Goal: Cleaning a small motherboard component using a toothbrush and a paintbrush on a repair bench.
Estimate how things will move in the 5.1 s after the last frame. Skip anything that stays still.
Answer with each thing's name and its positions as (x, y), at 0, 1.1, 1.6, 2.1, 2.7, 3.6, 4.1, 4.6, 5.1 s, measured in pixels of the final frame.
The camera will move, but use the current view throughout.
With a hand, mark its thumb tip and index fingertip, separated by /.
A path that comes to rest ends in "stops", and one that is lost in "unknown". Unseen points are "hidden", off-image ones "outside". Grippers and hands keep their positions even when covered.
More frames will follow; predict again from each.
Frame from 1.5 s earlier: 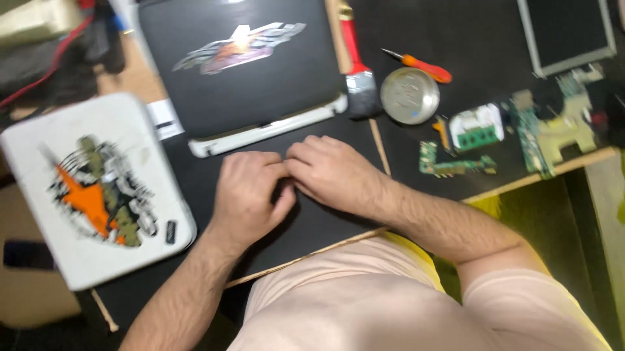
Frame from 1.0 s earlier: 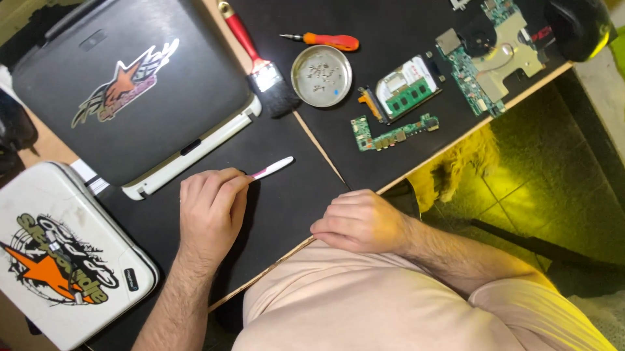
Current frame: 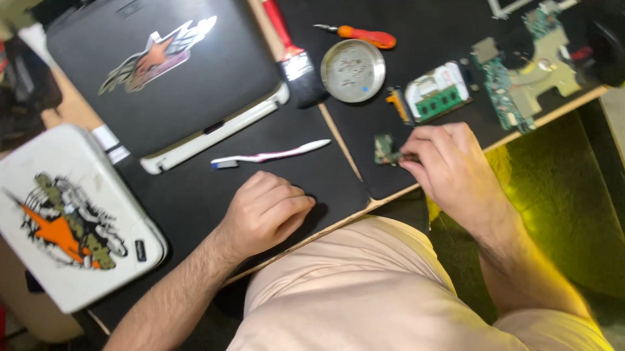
small green L-shaped circuit board: (393, 155) (180, 174) (191, 177) (205, 179) (206, 175) (180, 159) stops
white and pink toothbrush: (271, 156) (253, 155) (253, 144) (248, 146) (273, 156) (253, 152) (242, 155) stops
left hand: (311, 205)/(310, 205) (175, 171)/(190, 149) (183, 162)/(191, 158) (197, 168)/(207, 163) (181, 193)/(204, 182) (195, 170)/(193, 155) stops
right hand: (401, 159)/(405, 149) (251, 165)/(240, 153) (238, 150)/(228, 139) (233, 156)/(210, 146) (254, 179)/(240, 145) (243, 156)/(232, 138) (234, 163)/(213, 153) stops

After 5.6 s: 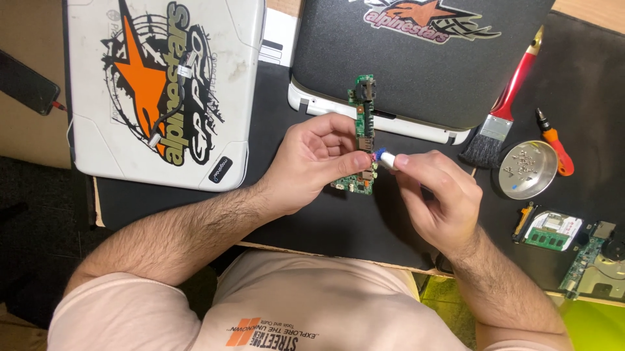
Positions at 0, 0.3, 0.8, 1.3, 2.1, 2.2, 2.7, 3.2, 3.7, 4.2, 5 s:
small green L-shaped circuit board: (364, 135) (361, 138) (366, 168) (323, 95) (358, 128) (358, 127) (354, 127) (373, 174) (391, 177) (343, 116) (347, 119)
white and pink toothbrush: (397, 165) (392, 166) (388, 171) (403, 167) (399, 163) (398, 161) (398, 165) (384, 167) (380, 157) (401, 166) (395, 164)
left hand: (369, 157)/(365, 138) (371, 161)/(359, 145) (367, 159)/(370, 160) (338, 110)/(327, 90) (367, 157)/(365, 116) (366, 155)/(364, 115) (363, 154)/(361, 118) (369, 159)/(386, 155) (375, 172)/(388, 158) (357, 136)/(356, 116) (364, 151)/(359, 117)
right hand: (399, 170)/(395, 160) (391, 175)/(387, 163) (391, 181)/(385, 171) (406, 170)/(400, 153) (399, 171)/(399, 153) (399, 170)/(399, 152) (398, 170)/(393, 157) (393, 175)/(383, 165) (395, 172)/(384, 162) (402, 172)/(398, 148) (397, 170)/(390, 150)

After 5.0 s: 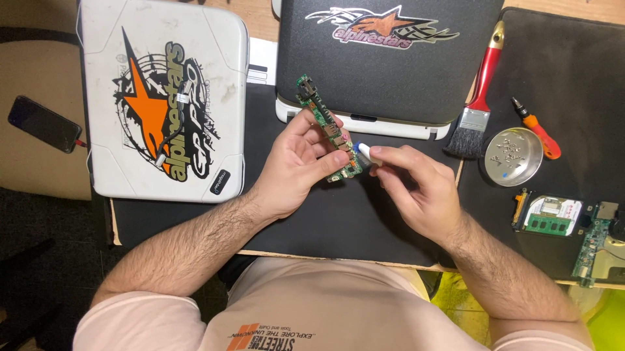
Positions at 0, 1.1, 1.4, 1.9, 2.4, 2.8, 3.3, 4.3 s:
small green L-shaped circuit board: (328, 125) (329, 127) (333, 127) (335, 139) (318, 139) (330, 152) (304, 133) (310, 140)
white and pink toothbrush: (377, 161) (371, 167) (371, 166) (369, 166) (393, 159) (388, 163) (385, 165) (399, 159)
left hand: (346, 152)/(339, 122) (349, 158)/(340, 136) (350, 156)/(343, 132) (335, 134)/(341, 130) (342, 147)/(330, 133) (359, 170)/(350, 139) (337, 143)/(339, 118) (339, 145)/(349, 125)
right hand: (380, 167)/(370, 148) (381, 170)/(368, 155) (382, 171)/(367, 152) (378, 171)/(359, 155) (385, 168)/(392, 131) (380, 169)/(391, 133) (380, 167)/(377, 161) (393, 154)/(388, 160)

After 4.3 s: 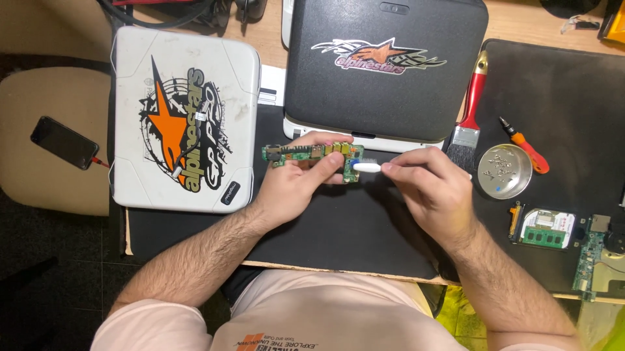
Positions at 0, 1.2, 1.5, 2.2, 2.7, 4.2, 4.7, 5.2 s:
small green L-shaped circuit board: (314, 152) (317, 155) (318, 157) (308, 149) (313, 143) (300, 152) (307, 173) (307, 172)
white and pink toothbrush: (395, 170) (383, 171) (385, 172) (395, 166) (395, 159) (363, 183) stops
left hand: (341, 156)/(350, 139) (343, 157)/(354, 141) (343, 158)/(354, 143) (335, 149)/(347, 132) (348, 163)/(346, 131) (332, 152)/(324, 125) (338, 157)/(329, 141) (340, 154)/(332, 137)
right hand: (390, 165)/(385, 171) (380, 169)/(376, 176) (382, 168)/(375, 174) (393, 162)/(387, 169) (393, 159)/(388, 157) (358, 189)/(365, 176) (361, 181)/(367, 174) (362, 178)/(365, 174)

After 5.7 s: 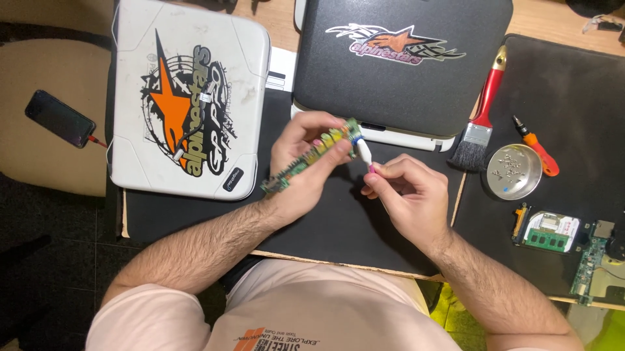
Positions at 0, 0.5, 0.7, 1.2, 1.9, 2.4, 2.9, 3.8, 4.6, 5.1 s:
small green L-shaped circuit board: (311, 156) (310, 150) (323, 158) (342, 144) (342, 142) (336, 145) (340, 150) (340, 153) (344, 160) (362, 141)
white and pink toothbrush: (372, 171) (377, 169) (400, 146) (398, 196) stops
red-handled paintbrush: (485, 112) (485, 112) (485, 112) (485, 112) (526, 161) (468, 225) (478, 194) (486, 205) (475, 190) (494, 210)
left hand: (347, 140)/(339, 120) (344, 135)/(338, 116) (361, 154)/(359, 132) (365, 168)/(375, 141) (364, 168)/(365, 143) (359, 161)/(365, 143) (362, 167)/(369, 151) (363, 170)/(370, 155) (362, 176)/(378, 166) (360, 161)/(366, 146)
right hand: (369, 174)/(372, 172) (372, 172)/(375, 173) (398, 153)/(395, 151) (483, 124)/(508, 105) (464, 168)/(501, 158) (421, 216)/(420, 197) (437, 180)/(442, 170) (444, 192)/(444, 183) (433, 177)/(432, 178) (458, 206)/(449, 198)

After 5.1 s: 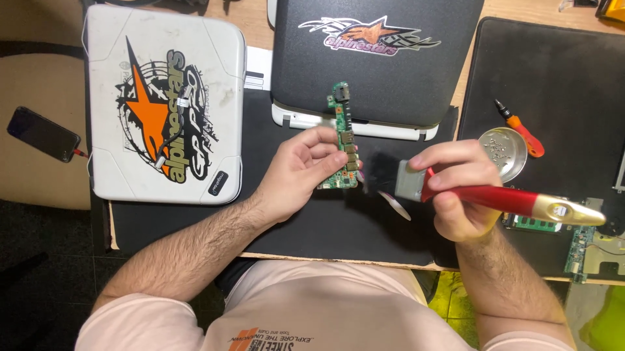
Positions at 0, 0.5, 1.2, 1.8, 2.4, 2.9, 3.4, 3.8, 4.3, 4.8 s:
small green L-shaped circuit board: (345, 136) (351, 154) (345, 173) (352, 161) (335, 154) (313, 142) (335, 154) stops
white and pink toothbrush: (385, 196) (385, 196) (385, 196) (385, 196) (383, 182) (381, 171) (362, 169) (364, 169) (362, 163) (351, 165)
red-handled paintbrush: (474, 195) (448, 195) (450, 199) (470, 177) (368, 149) stops
left hand: (344, 155)/(349, 140) (344, 155)/(357, 158) (345, 162)/(357, 155) (343, 156)/(354, 148) (328, 148)/(343, 154) (304, 129)/(321, 140) (326, 145)/(342, 153) (323, 143)/(339, 153) (328, 142)/(346, 136) (327, 141)/(346, 134)
right hand: (441, 193)/(432, 186) (406, 187)/(408, 179) (415, 186)/(416, 178) (438, 172)/(440, 159) (359, 175)/(361, 171) (383, 171)/(374, 163) (368, 170)/(355, 166) (371, 170)/(356, 166) (378, 168)/(357, 156) (369, 171)/(347, 160)

